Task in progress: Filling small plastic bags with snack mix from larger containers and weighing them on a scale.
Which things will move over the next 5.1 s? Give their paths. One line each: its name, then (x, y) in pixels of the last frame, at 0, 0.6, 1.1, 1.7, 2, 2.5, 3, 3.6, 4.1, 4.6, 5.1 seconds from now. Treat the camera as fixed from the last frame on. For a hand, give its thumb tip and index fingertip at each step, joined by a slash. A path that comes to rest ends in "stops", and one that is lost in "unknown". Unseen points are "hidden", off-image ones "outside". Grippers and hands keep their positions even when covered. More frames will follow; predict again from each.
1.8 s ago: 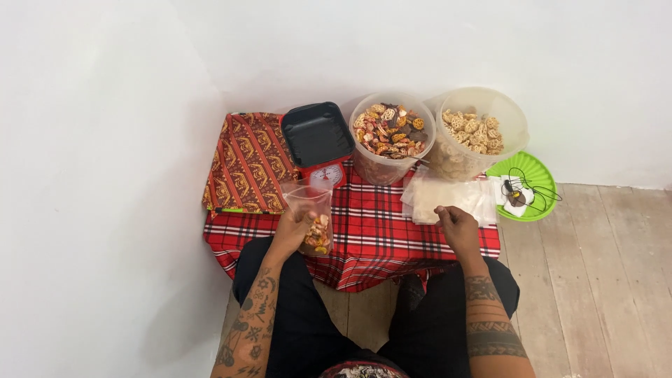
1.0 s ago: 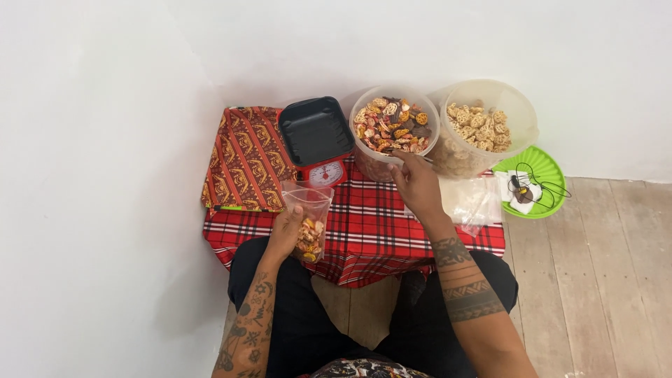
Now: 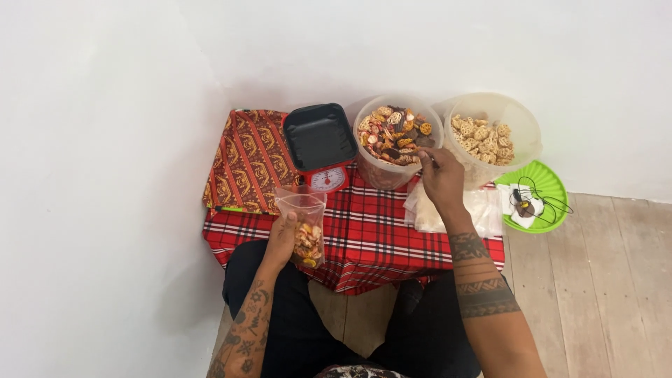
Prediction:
small clear zip bag of snack mix: (306, 228) (337, 239) (350, 231) (360, 239) (359, 232) (354, 226) (350, 224) (349, 222) (350, 215) stops
metal spoon: (413, 150) (407, 145) (422, 142) (405, 206) (379, 225) (374, 218) (368, 219) (364, 216) stops
left hand: (291, 214)/(310, 218) (330, 225)/(343, 234) (349, 212)/(352, 226) (365, 225)/(368, 228) (372, 255)/(370, 221) (365, 252)/(358, 214) (371, 237)/(361, 208) (374, 240)/(356, 204) (353, 236)/(343, 199) (360, 234)/(349, 204) (359, 234)/(353, 205)
right hand: (420, 153)/(417, 150) (437, 143)/(431, 148) (459, 141)/(452, 138) (441, 203)/(434, 201) (383, 221)/(376, 216) (382, 221)/(375, 217) (372, 224)/(367, 223) (376, 216)/(370, 212) (370, 219)/(364, 217) (363, 221)/(358, 221) (366, 215)/(359, 215)

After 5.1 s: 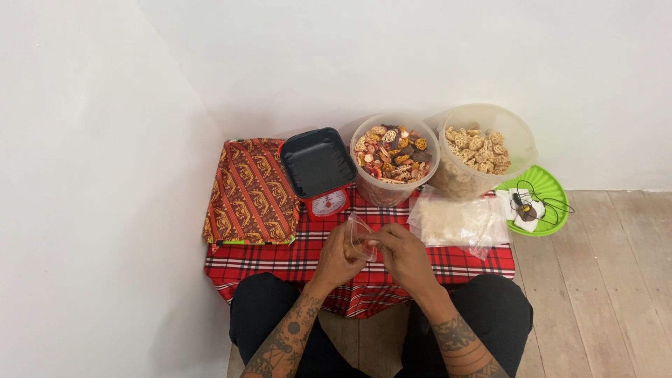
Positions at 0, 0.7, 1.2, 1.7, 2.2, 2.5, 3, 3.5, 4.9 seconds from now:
small clear zip bag of snack mix: (359, 242) (358, 237) (355, 237) (358, 241) (358, 239) (357, 238) (358, 237) (359, 242) (369, 256)
metal spoon: (369, 237) (365, 240) (365, 239) (369, 238) (369, 237) (367, 238) (372, 237) (371, 241) (382, 249)
left hand: (368, 259)/(358, 228) (369, 259)/(353, 223) (366, 260)/(351, 224) (371, 261)/(353, 225) (372, 258)/(355, 227) (369, 258)/(353, 225) (367, 257)/(353, 227) (367, 262)/(355, 231) (382, 273)/(359, 234)
right hand: (374, 239)/(367, 239) (368, 246)/(362, 245) (373, 242)/(367, 241) (375, 242)/(368, 241) (379, 242)/(371, 240) (372, 246)/(365, 245) (380, 239)/(373, 238) (380, 246)/(372, 243) (392, 251)/(380, 245)

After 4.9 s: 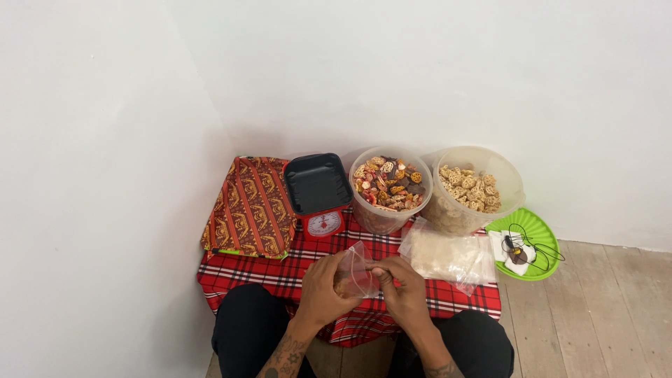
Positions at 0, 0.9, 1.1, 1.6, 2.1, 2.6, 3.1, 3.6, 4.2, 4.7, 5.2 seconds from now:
small clear zip bag of snack mix: (355, 276) (354, 275) (355, 273) (348, 282) (348, 283) (351, 284) (354, 276) (355, 277) (351, 280) (355, 280) (334, 288)
metal spoon: (366, 269) (365, 265) (372, 262) (371, 266) (374, 266) (371, 274) (368, 269) (378, 263) (371, 272) (378, 271) (414, 227)
left hand: (366, 293)/(348, 253) (364, 291)/(347, 252) (363, 291)/(346, 249) (358, 297)/(365, 266) (357, 296)/(366, 263) (365, 303)/(367, 271) (367, 297)/(352, 256) (363, 300)/(349, 257) (366, 304)/(351, 261) (369, 305)/(354, 262) (355, 299)/(340, 267)
right hand: (375, 270)/(366, 265) (375, 267)/(366, 263) (385, 261)/(378, 258) (384, 265)/(375, 262) (394, 263)/(385, 263) (378, 271)/(371, 271) (374, 268)/(367, 268) (396, 260)/(386, 260) (379, 268)/(370, 269) (389, 267)/(379, 269) (454, 233)/(441, 235)

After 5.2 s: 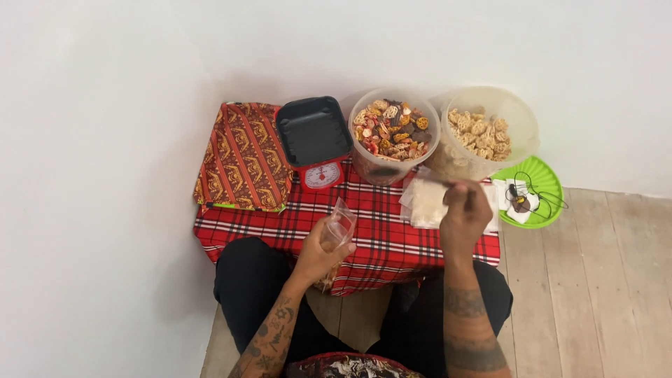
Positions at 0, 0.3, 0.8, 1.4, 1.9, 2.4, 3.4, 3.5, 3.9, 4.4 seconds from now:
small clear zip bag of snack mix: (334, 239) (333, 247) (332, 235) (309, 91) (310, 102) (312, 111) stops
metal spoon: (418, 176) (403, 158) (408, 164) stops
left hand: (356, 251)/(339, 219) (357, 259)/(342, 230) (358, 232)/(333, 213) (329, 127)/(287, 93) (313, 137)/(275, 111) (274, 203)/(274, 198) (287, 212)/(280, 209) (288, 212)/(278, 204) (312, 220)/(276, 181) (309, 228)/(282, 186)
right hand: (463, 183)/(448, 185) (412, 164)/(408, 161) (342, 254)/(348, 224) (318, 121)/(320, 98) (324, 135)/(333, 100) (457, 205)/(458, 213) (454, 210)/(454, 209) (453, 210)/(453, 209) (436, 220)/(477, 200) (418, 231)/(447, 198)

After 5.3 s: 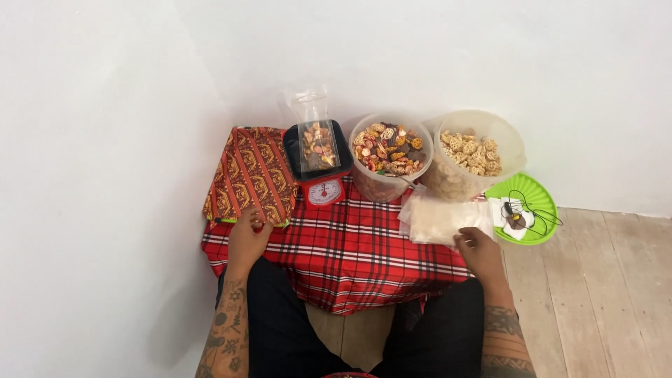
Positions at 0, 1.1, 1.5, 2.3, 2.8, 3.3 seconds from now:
small clear zip bag of snack mix: (314, 133) (314, 133) (316, 133) (327, 129) (350, 207) (349, 229)
left hand: (274, 221)/(261, 210) (327, 164)/(312, 151) (323, 144)/(313, 149) (342, 164)/(323, 144) (321, 248)/(321, 224) (329, 235)/(323, 234)
right hand: (455, 239)/(459, 231) (349, 177)/(349, 167) (338, 164)/(344, 155) (341, 165)/(338, 146) (366, 210)/(360, 210) (363, 232)/(358, 234)

